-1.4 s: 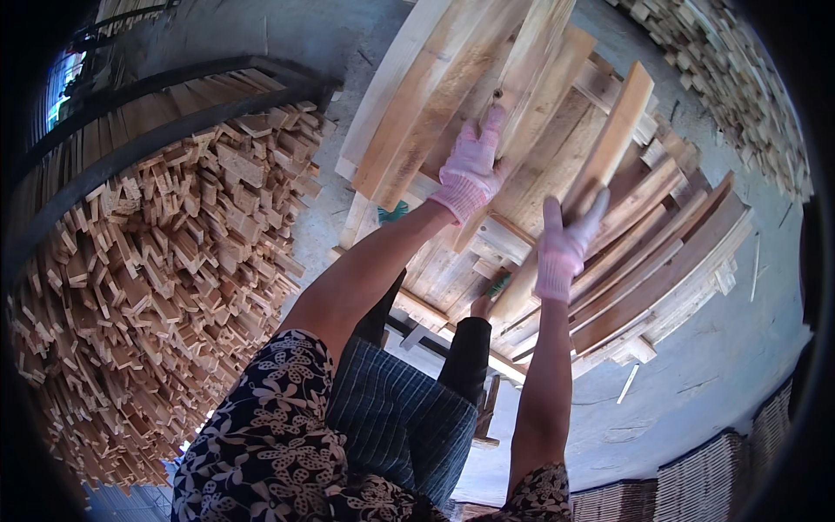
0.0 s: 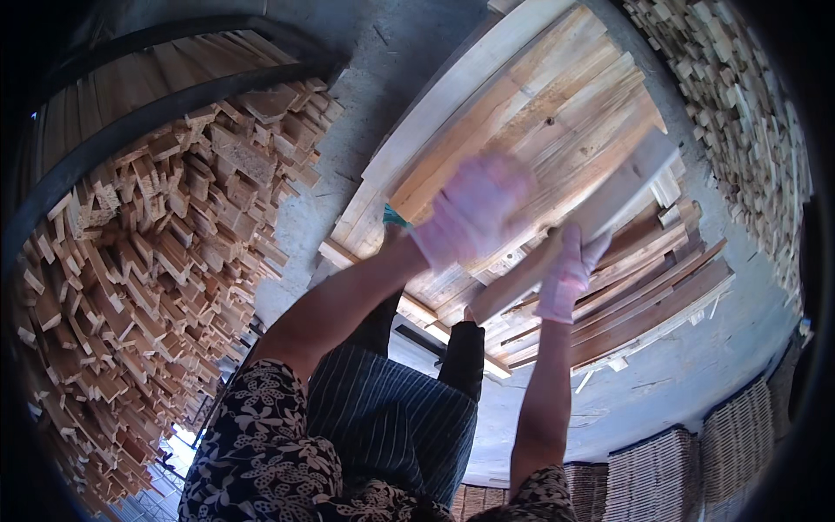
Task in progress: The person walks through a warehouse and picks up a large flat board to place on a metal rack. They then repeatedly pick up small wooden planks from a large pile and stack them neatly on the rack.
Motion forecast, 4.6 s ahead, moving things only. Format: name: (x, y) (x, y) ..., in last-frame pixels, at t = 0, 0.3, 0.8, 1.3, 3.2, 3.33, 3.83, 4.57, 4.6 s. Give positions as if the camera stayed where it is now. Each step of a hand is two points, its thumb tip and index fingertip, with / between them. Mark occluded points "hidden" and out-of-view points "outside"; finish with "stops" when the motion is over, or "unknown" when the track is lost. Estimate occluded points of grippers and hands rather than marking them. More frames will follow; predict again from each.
light wooden plank: (584, 222) (603, 237) (575, 216) (580, 202) hidden hidden hidden hidden hidden
pale wide wooden plank: (444, 98) (444, 93) (421, 93) (411, 77) hidden hidden hidden hidden hidden
long tan wooden plank: hidden hidden hidden hidden (591, 231) (587, 224) (568, 208) (608, 259) (610, 259)
left hand: (523, 221)/(533, 178) (483, 138)/(493, 100) (461, 88)/(431, 54) (458, 84)/(443, 73) (599, 249)/(604, 211) (589, 223)/(609, 197) (592, 239)/(597, 194) (605, 292)/(594, 244) (606, 293)/(595, 244)
right hand: (574, 219)/(605, 215) (617, 220)/(625, 225) (589, 199)/(617, 208) (596, 194)/(620, 205) (611, 306)/(641, 313) (610, 312)/(642, 317) (617, 329)/(645, 323) (609, 314)/(642, 317) (609, 313)/(642, 317)

